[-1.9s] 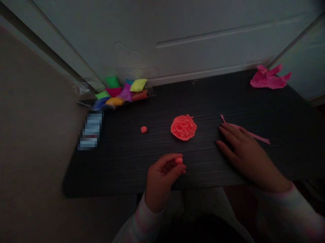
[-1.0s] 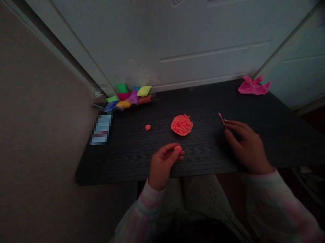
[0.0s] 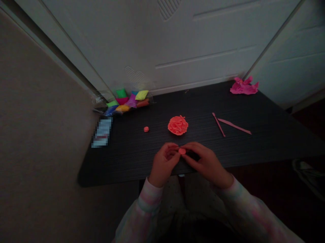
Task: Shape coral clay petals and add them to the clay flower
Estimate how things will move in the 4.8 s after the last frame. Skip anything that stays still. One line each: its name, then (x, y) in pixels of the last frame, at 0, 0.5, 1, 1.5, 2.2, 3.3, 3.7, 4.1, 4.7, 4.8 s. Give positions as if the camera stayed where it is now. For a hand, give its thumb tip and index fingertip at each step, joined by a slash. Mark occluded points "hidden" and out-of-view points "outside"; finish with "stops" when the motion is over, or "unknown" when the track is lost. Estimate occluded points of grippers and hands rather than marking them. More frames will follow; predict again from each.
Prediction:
pink plastic clay knife: (235, 126) (234, 124) (241, 120) (188, 153) (189, 153) (187, 153) (189, 154) (190, 156) stops
flattened coral clay piece: (182, 151) (183, 152) (183, 152) (183, 152) (183, 151) (185, 152) (187, 153) (186, 153) (188, 155) (189, 155)
left hand: (181, 153)/(179, 148) (182, 154)/(185, 150) (183, 159)/(186, 153) (183, 160)/(186, 153) (178, 159)/(183, 149) (175, 155)/(178, 145) (185, 159)/(187, 156) stops
right hand: (184, 156)/(179, 150) (228, 130)/(229, 126) (241, 124)/(243, 129) (196, 161)/(186, 154) (196, 162)/(185, 153) (195, 162)/(185, 153) (195, 161)/(187, 153) (198, 164)/(189, 154) stops

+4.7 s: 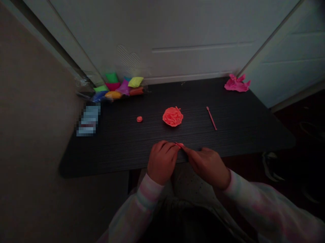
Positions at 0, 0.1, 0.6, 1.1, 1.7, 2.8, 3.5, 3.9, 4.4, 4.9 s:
pink plastic clay knife: (183, 148) (184, 148) (187, 149) (226, 125) (234, 127) stops
flattened coral clay piece: (181, 146) (182, 146) (184, 145) (183, 144) (183, 144) (185, 136) stops
tiny coral clay bit: hidden hidden hidden (178, 146) (177, 146) (174, 148) (169, 145) (164, 147) (160, 142) (156, 145)
left hand: (178, 151)/(180, 148) (178, 150)/(180, 148) (179, 151)/(180, 148) (180, 150)/(178, 146) (178, 148)/(179, 147) (175, 148)/(176, 145) (168, 145)/(173, 142) (169, 145)/(166, 149) (163, 142)/(162, 134) (154, 137)/(156, 145)
right hand: (189, 155)/(181, 146) (190, 155)/(182, 147) (194, 157)/(185, 148) (227, 129)/(225, 128) (209, 139)/(207, 134) (184, 147)/(180, 142) stops

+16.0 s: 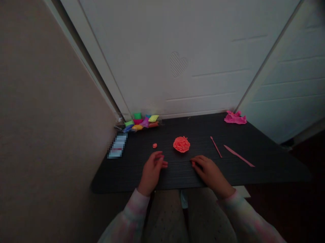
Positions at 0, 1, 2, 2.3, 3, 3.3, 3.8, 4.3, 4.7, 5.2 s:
flattened coral clay piece: (193, 164) (192, 163) (191, 166) (182, 163) (179, 165) (180, 165) (181, 166) (179, 166) (179, 164) (182, 165)
left hand: (162, 157)/(163, 151) (172, 144)/(171, 139) (180, 169)/(182, 166) (180, 164)/(182, 160) (178, 164)/(180, 164) (180, 165)/(180, 164) (180, 166)/(181, 166) (179, 166)/(181, 159) (180, 165)/(182, 162) (181, 166)/(182, 166)
right hand: (193, 163)/(189, 162) (192, 164)/(189, 162) (189, 166)/(191, 168) (182, 165)/(182, 162) (180, 169)/(176, 162) (180, 168)/(178, 166) (182, 165)/(180, 165) (181, 166)/(178, 161) (180, 167)/(179, 165) (183, 167)/(185, 165)

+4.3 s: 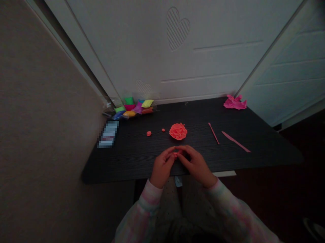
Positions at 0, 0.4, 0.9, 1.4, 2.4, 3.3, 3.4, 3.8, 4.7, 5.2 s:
flattened coral clay piece: (176, 155) (176, 153) (179, 154) (179, 154) (175, 154) (176, 154) (177, 153) (179, 155) (176, 153) (182, 148)
left hand: (176, 155)/(178, 147) (177, 154)/(178, 151) (178, 155)/(179, 154) (178, 156)/(179, 153) (177, 155)/(175, 155) (180, 157)/(174, 151) (180, 157)/(176, 153) (178, 153)/(178, 152) (166, 150)/(167, 148) (176, 160)/(183, 152)
right hand: (178, 155)/(174, 150) (177, 156)/(176, 155) (180, 156)/(182, 154) (179, 155)/(179, 152) (176, 156)/(175, 156) (177, 154)/(176, 155) (179, 152)/(177, 154) (179, 152)/(177, 153) (178, 151)/(176, 153) (187, 150)/(180, 149)

